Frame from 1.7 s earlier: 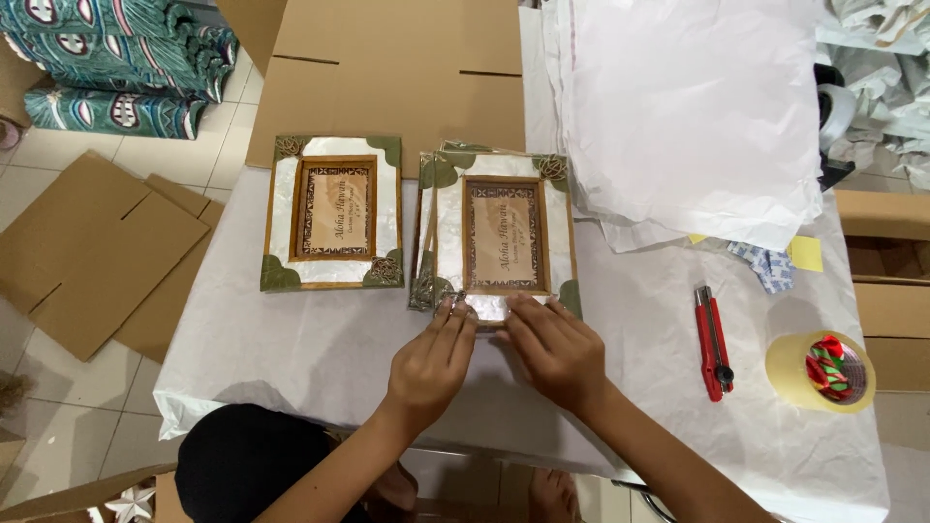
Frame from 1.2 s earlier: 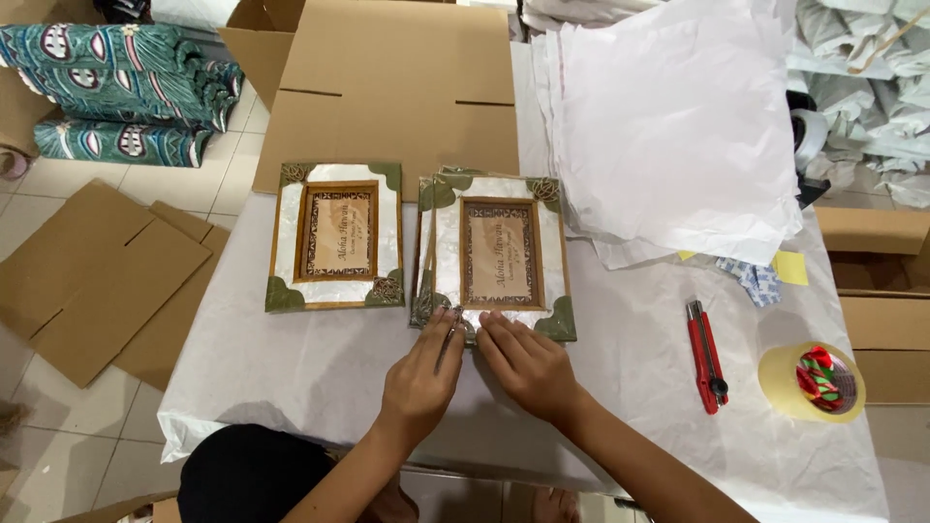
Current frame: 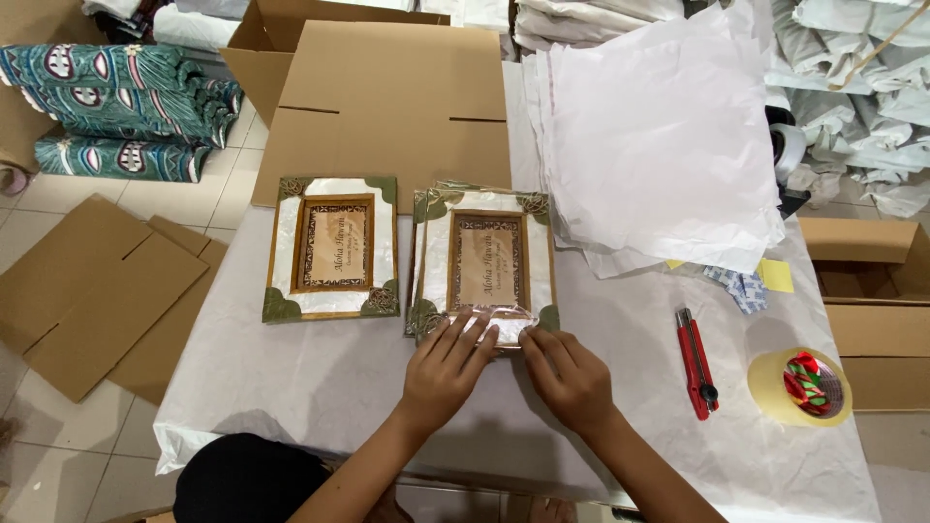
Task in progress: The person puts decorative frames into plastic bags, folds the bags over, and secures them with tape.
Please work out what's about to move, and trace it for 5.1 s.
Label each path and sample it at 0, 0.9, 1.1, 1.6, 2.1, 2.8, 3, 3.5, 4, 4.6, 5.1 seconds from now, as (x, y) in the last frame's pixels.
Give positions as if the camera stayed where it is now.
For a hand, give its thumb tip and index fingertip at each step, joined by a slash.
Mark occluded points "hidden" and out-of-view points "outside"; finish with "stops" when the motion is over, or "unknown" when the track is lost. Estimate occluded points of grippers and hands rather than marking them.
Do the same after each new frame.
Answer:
left hand: (497, 349)/(496, 328) (497, 338)/(496, 325) (496, 338)/(496, 324) (498, 342)/(495, 325) (492, 342)/(491, 326) (484, 340)/(490, 327) (479, 334)/(490, 326) (489, 331)/(486, 322) (448, 359)/(470, 333) (429, 356)/(434, 330) (433, 356)/(434, 336)
right hand: (531, 340)/(526, 335) (553, 327)/(553, 328) (556, 329)/(554, 330) (551, 338)/(554, 336) (553, 337)/(552, 337) (545, 338)/(548, 335) (518, 343)/(525, 326) (526, 326)/(532, 325) (539, 336)/(528, 338) (527, 350)/(519, 340) (518, 347)/(505, 333)

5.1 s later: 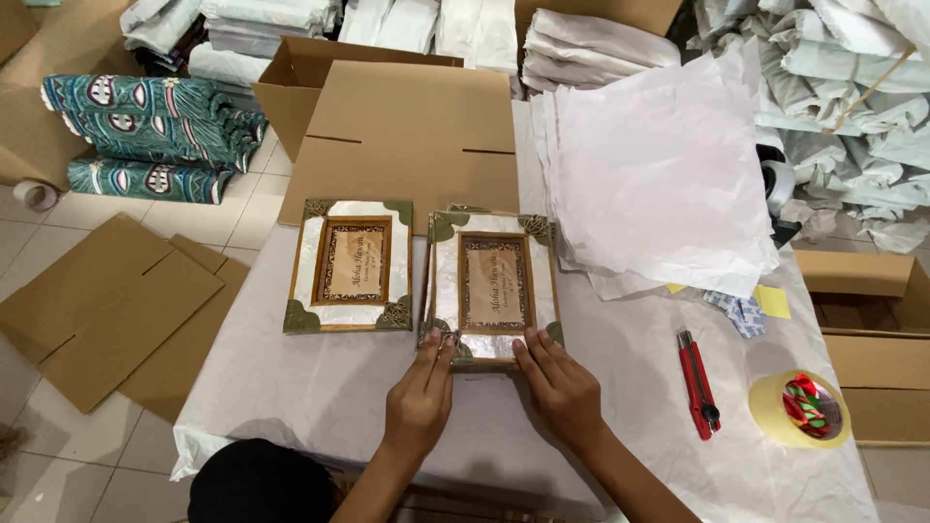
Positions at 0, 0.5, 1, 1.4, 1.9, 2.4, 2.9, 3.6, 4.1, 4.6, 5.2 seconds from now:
decorative photo frame in clear plastic bag: (496, 285) (510, 280) (542, 307) (530, 344) (520, 352) (542, 373) (545, 392) (548, 393) (542, 379) (549, 351) (529, 373)
left hand: (448, 366)/(450, 345) (462, 347)/(463, 316) (491, 313)/(501, 282) (491, 328)/(475, 284) (486, 341)/(495, 319) (527, 378)/(520, 357) (525, 419)/(509, 398) (474, 414)/(474, 410) (486, 395)/(485, 361) (498, 344)/(499, 317) (484, 327)/(484, 303)
right hand: (528, 360)/(517, 344) (565, 326)/(553, 318) (632, 297)/(604, 291) (571, 327)/(565, 296) (552, 342)/(550, 345) (556, 382)/(544, 383) (577, 401)/(572, 403) (596, 396)/(598, 390) (618, 380)/(634, 374) (617, 358)/(629, 312) (589, 333)/(593, 304)

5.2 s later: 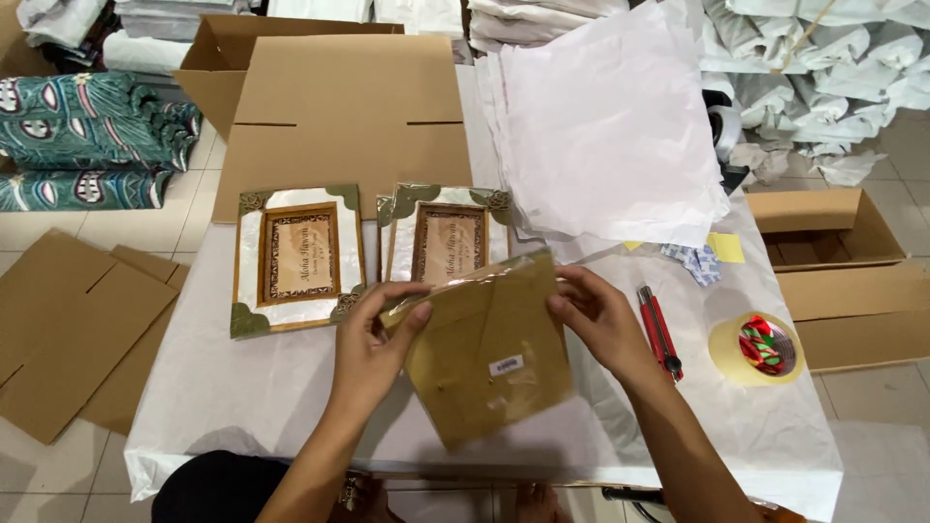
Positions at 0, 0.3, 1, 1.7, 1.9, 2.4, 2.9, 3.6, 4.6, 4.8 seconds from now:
decorative photo frame in clear plastic bag: (484, 349) (488, 357) (485, 349) (485, 364) (484, 364) (486, 364) (486, 365) (471, 341) (490, 327) (479, 320)
small blue and white silica gel packet: hidden hidden (671, 257) (442, 269) (450, 284) (461, 296) (470, 314) hidden hidden (480, 364)
left hand: (431, 308)/(428, 283) (425, 316)/(427, 290) (423, 297)/(423, 288) (438, 315)/(436, 300) (441, 315)/(438, 301) (438, 310)/(436, 298) (445, 313)/(436, 305) (453, 344)/(454, 323) (447, 333)/(453, 327) (438, 315)/(446, 308)
right hand: (542, 300)/(546, 270) (532, 279)/(526, 267) (671, 265)/(675, 259) (458, 264)/(449, 257) (461, 275)/(454, 276) (461, 299)/(459, 291) (477, 296)/(473, 303) (485, 321)/(474, 326) (606, 268)/(617, 256) (597, 280)/(609, 265)

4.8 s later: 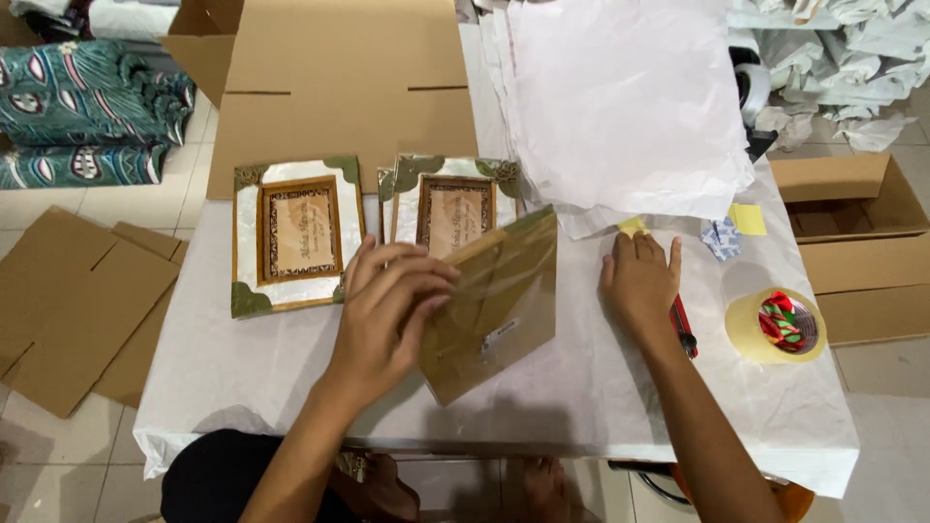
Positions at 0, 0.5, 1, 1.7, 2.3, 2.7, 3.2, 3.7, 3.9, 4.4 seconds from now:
decorative photo frame in clear plastic bag: (488, 302) (477, 308) (481, 314) (480, 321) (476, 324) (479, 327) (479, 333) (478, 337) stops
small yellow printed card: (632, 227) (600, 256) (548, 223) (498, 231) (491, 248) (493, 242) (477, 287) (474, 297) (475, 303) hidden
left hand: (445, 297)/(453, 291) (432, 277)/(436, 270) (442, 291)/(449, 290) (451, 299)/(456, 300) (452, 307)/(457, 307) (452, 310)/(457, 310) (449, 309)/(455, 308) (448, 311)/(458, 303) (448, 311)/(457, 303) (455, 316)/(463, 310)
right hand: (610, 256)/(622, 240) (617, 262)/(617, 253) (551, 231)/(560, 213) (506, 244)/(519, 202) (495, 247)/(506, 232) (514, 243)/(513, 230) (495, 268)/(483, 266) (479, 310)/(485, 302) (481, 309)/(485, 302) (486, 320)/(484, 319)

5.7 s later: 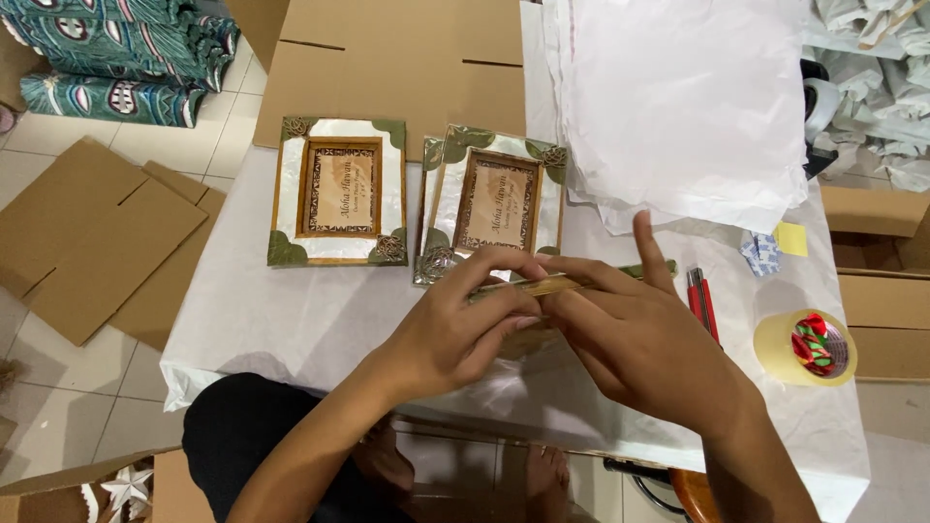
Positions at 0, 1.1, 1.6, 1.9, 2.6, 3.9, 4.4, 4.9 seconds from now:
decorative photo frame in clear plastic bag: (538, 312) (550, 301) (564, 311) (563, 312) (564, 302) (561, 298) (580, 297) (579, 296)
left hand: (524, 312)/(535, 310) (522, 323)/(532, 274) (528, 326)/(536, 289) (534, 319)/(534, 284) (534, 295)/(528, 279) (532, 293)/(528, 281) (567, 286)/(572, 296) (572, 286)/(573, 286)
right hand: (573, 317)/(543, 310) (569, 316)/(564, 318) (583, 317)/(608, 278) (579, 324)/(589, 290) (590, 290)/(598, 283) (592, 285)/(591, 276) (594, 274)/(596, 279) (595, 274)/(595, 282)

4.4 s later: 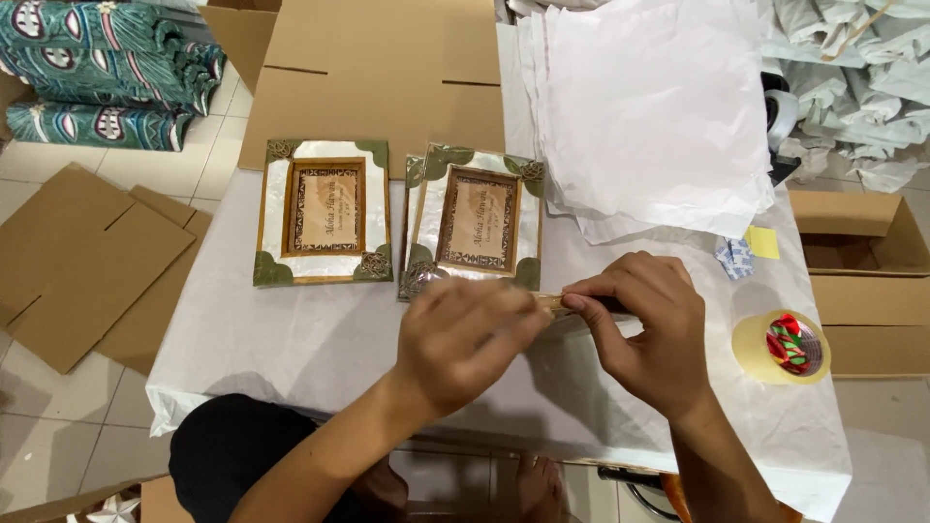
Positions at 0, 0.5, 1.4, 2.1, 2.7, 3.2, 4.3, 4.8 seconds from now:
decorative photo frame in clear plastic bag: (552, 312) (551, 311) (542, 318) (553, 315) (563, 302) (563, 295) (567, 288) (566, 298)
stack of white wrapping paper: (651, 115) (651, 115) (651, 115) (651, 115) (639, 105) (669, 87) stops
left hand: (538, 302)/(543, 312) (543, 302)/(545, 302) (538, 315)/(543, 295) (528, 310)/(546, 304) (535, 296)/(545, 294) (536, 293)/(549, 288) (530, 287)/(546, 287) (538, 298)/(548, 296)
right hand: (566, 289)/(568, 294) (567, 289)/(567, 296) (553, 312)/(552, 299) (589, 297)/(577, 288) (671, 192)/(687, 175) (796, 163)/(811, 160) (775, 180)/(781, 186) (785, 185)/(782, 190)

